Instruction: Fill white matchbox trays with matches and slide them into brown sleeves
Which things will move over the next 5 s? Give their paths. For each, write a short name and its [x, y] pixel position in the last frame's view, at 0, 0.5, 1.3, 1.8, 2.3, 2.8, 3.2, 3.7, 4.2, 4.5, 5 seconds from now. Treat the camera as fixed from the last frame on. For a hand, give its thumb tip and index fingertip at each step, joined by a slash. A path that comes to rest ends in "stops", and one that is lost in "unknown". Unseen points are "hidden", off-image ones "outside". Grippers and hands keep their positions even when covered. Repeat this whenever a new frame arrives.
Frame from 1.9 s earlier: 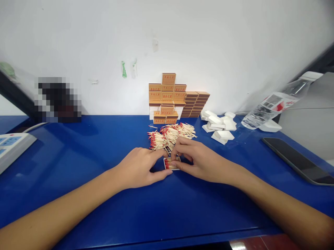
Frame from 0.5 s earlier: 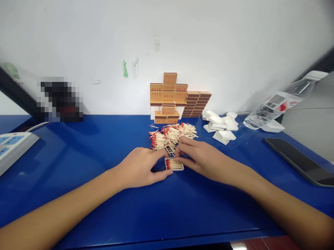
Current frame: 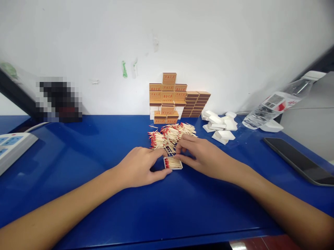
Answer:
white matchbox tray: [173, 163] [173, 163] [174, 164] [174, 165] [171, 161] [173, 165] [178, 178] [174, 165] stops
left hand: [170, 170]/[166, 160] [169, 170]/[166, 160] [170, 171]/[167, 161] [169, 172]/[167, 161] [168, 168]/[165, 159] [170, 172]/[167, 162] [172, 187]/[170, 177] [169, 171]/[167, 163] stops
right hand: [178, 156]/[180, 157] [176, 157]/[179, 157] [177, 152]/[180, 150] [177, 153]/[179, 156] [179, 163]/[182, 166] [172, 150]/[181, 158] [163, 155]/[171, 156] [177, 156]/[185, 160] [173, 165]/[182, 168] [174, 166]/[184, 170] [175, 163]/[184, 166]

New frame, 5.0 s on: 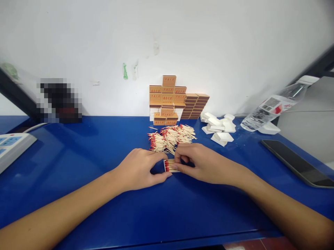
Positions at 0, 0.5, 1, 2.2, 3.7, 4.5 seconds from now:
white matchbox tray: [171, 166] [171, 155] [168, 149] [161, 137] [162, 136] [155, 141]
brown matchbox sleeve: [203, 96] [203, 96] [203, 96] [213, 83] [177, 133] [164, 138]
left hand: [168, 173]/[166, 163] [168, 162]/[164, 153] [164, 155]/[162, 145] [158, 143]/[156, 134] [158, 145]/[158, 132] [162, 149]/[159, 130]
right hand: [174, 165]/[183, 167] [211, 120]/[216, 119] [181, 109]/[184, 115] [211, 79]/[217, 91] [181, 130]/[189, 140] [170, 144]/[162, 125]

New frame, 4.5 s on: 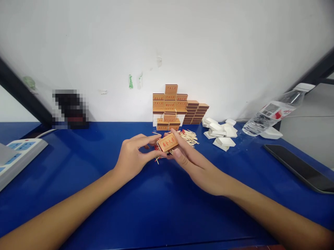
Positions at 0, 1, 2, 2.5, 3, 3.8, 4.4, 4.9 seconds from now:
brown matchbox sleeve: [168, 143] [141, 123] [148, 120] stops
white matchbox tray: [224, 143] [224, 143] [224, 143] [224, 142] [200, 156] [173, 169] [171, 169] [169, 166]
small bunch of red-tipped matches: hidden hidden hidden hidden hidden hidden [179, 149] [187, 148]
left hand: [166, 153]/[163, 135] [139, 125]/[138, 122] [132, 128]/[134, 127] [146, 143]/[150, 141] [160, 163]/[165, 153] [165, 177]/[165, 164] [163, 176]/[164, 166] [163, 174]/[162, 163]
right hand: [174, 149]/[166, 130] [188, 127]/[190, 138] [224, 116]/[225, 121] [216, 139]/[232, 143] [191, 161]/[197, 152] [176, 157]/[187, 157] [180, 152]/[184, 156] [190, 148]/[194, 152]

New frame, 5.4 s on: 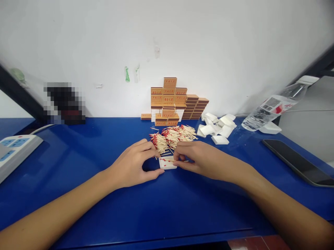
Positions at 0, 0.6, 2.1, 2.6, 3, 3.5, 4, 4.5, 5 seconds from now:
small bunch of red-tipped matches: [169, 162] [169, 165] [167, 164] [167, 165] [167, 165] [166, 165] [166, 167] [168, 169] [167, 171]
right hand: [176, 163]/[179, 165] [181, 166]/[184, 169] [177, 163]/[177, 166] [176, 162]/[174, 163] [175, 163]/[174, 165] [175, 161]/[177, 164] [171, 164]/[169, 164] [172, 163]/[173, 166] [171, 163]/[175, 165]

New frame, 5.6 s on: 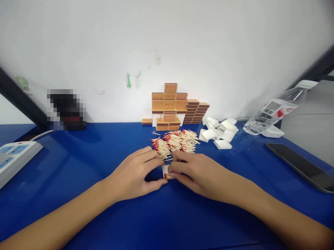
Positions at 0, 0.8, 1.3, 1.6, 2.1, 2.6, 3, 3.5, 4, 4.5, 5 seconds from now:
white matchbox tray: [169, 172] [171, 176] [171, 175] [171, 175] [170, 175] [174, 182] [174, 180] [172, 175] stops
left hand: [166, 178]/[166, 168] [165, 185]/[163, 174] [166, 184]/[163, 173] [166, 184]/[163, 173] [166, 183]/[163, 173] [168, 190]/[166, 179] [168, 188]/[166, 177] [166, 183]/[164, 173] stops
right hand: [173, 172]/[173, 175] [178, 170]/[181, 173] [179, 151]/[190, 159] [184, 155]/[187, 159] [172, 174]/[176, 176] [170, 161]/[168, 160] [170, 159]/[165, 158] [175, 159]/[179, 162] [178, 155]/[181, 158] stops

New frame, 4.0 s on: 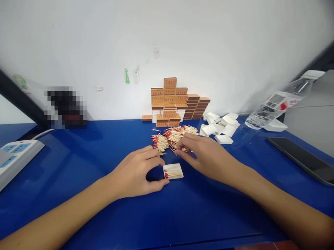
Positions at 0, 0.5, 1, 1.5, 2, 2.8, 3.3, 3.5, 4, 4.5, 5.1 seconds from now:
right hand: [178, 151]/[181, 153] [178, 153]/[184, 155] [179, 151]/[184, 154] [179, 146]/[181, 148] [181, 145]/[186, 150] [181, 151]/[183, 154] [174, 172]/[176, 173] [174, 171]/[176, 173] [173, 170]/[175, 173] [184, 148]/[189, 152] [183, 151]/[188, 154]

